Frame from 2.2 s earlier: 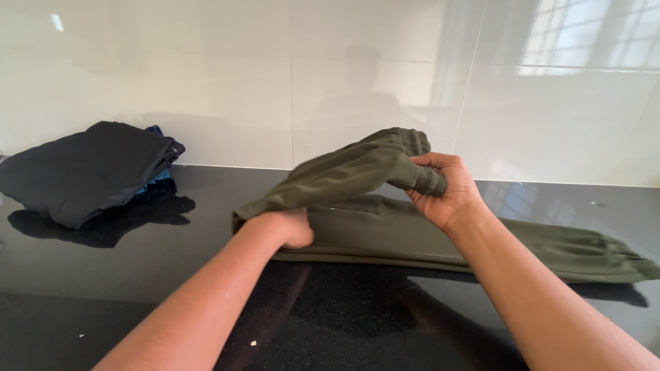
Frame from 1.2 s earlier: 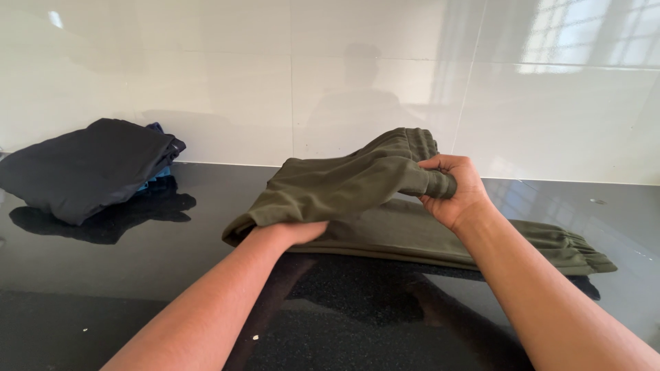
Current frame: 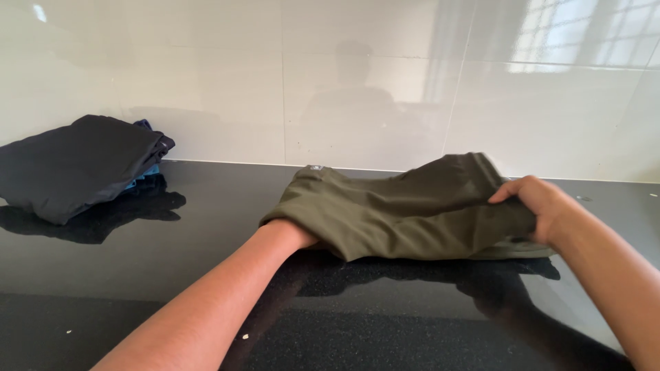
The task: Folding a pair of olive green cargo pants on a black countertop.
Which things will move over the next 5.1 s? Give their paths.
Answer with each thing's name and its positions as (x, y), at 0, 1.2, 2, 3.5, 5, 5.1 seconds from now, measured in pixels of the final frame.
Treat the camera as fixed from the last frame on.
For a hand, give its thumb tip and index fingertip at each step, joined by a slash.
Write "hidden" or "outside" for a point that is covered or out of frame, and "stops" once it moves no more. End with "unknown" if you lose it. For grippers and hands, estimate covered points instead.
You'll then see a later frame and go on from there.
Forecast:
olive green cargo pants: (404, 214) (400, 211) (391, 214) (387, 220) (393, 229) (395, 230)
left hand: (351, 216)/(342, 220) (336, 217)/(324, 215) (333, 218)/(331, 216) (322, 224)/(312, 190) (323, 177)/(306, 176) (350, 176)/(330, 155)
right hand: (495, 199)/(489, 200) (514, 201)/(514, 199) (457, 215)/(483, 193) (448, 212)/(473, 192) (439, 215)/(452, 201) (441, 210)/(455, 202)

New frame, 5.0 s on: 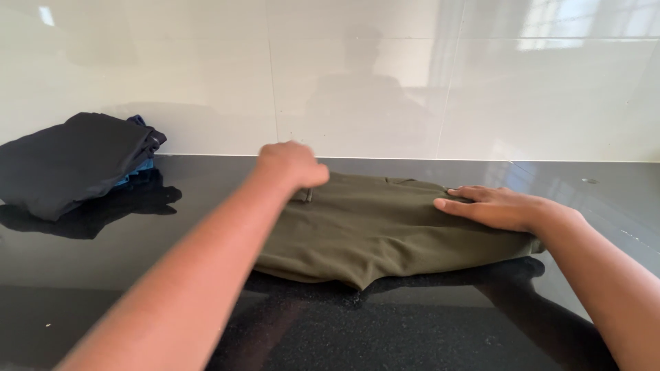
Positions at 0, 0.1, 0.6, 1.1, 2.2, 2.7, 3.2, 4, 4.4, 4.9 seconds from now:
olive green cargo pants: (379, 229) (382, 230) (403, 233) stops
left hand: (319, 171)/(302, 171) (347, 169)/(326, 148) (395, 212)/(385, 184) (337, 188)/(333, 161) (386, 209)/(380, 189) (382, 212)/(372, 184) (401, 211)/(385, 192) (441, 235)/(418, 200) (412, 246)/(400, 229) (303, 243)/(258, 220)
right hand: (440, 207)/(454, 191) (442, 202)/(457, 192) (419, 207)/(422, 188) (435, 202)/(447, 185) (406, 220)/(411, 191) (447, 201)/(467, 187) (448, 202)/(476, 184) (448, 197)/(478, 191) (448, 198)/(476, 191) (446, 199)/(472, 193)

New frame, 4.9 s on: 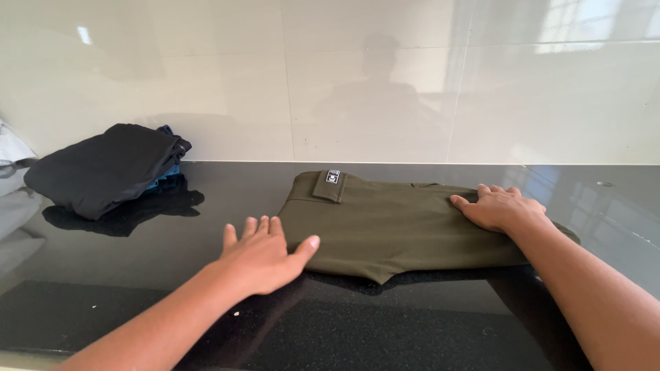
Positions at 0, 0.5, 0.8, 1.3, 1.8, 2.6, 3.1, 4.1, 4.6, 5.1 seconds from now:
olive green cargo pants: (402, 227) (404, 223) (403, 223) (396, 219) (388, 220) (385, 220) (384, 220) (368, 214) (417, 216) (414, 212)
left hand: (316, 237)/(277, 217) (310, 192)/(293, 194) (314, 196)/(300, 199) (304, 184)/(288, 189) (307, 219)/(280, 212) (289, 195)/(273, 211) (290, 194)/(270, 195) (290, 148)/(273, 144) (477, 187)/(472, 172) (457, 176)/(447, 181)

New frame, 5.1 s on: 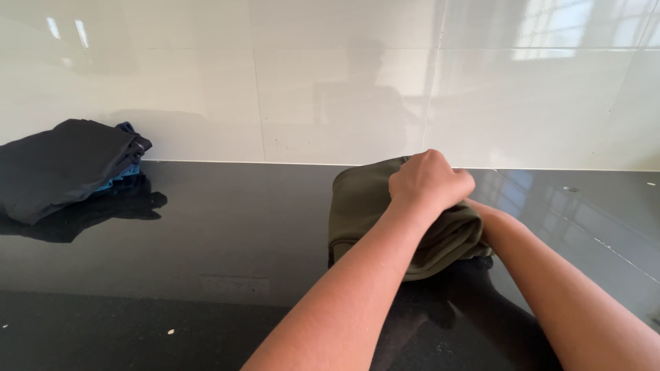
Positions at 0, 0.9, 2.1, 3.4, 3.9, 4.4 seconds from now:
olive green cargo pants: (406, 218) (408, 220) (426, 234) (418, 219) (424, 220) (429, 217)
left hand: (452, 182)/(441, 187) (377, 176)/(371, 162) (399, 182)/(379, 180) (373, 178)/(359, 191) stops
right hand: (439, 204)/(437, 206) (435, 187)/(432, 197) (438, 209)/(472, 208) (416, 205)/(456, 171) (436, 273)/(431, 200) (470, 193)/(513, 201)

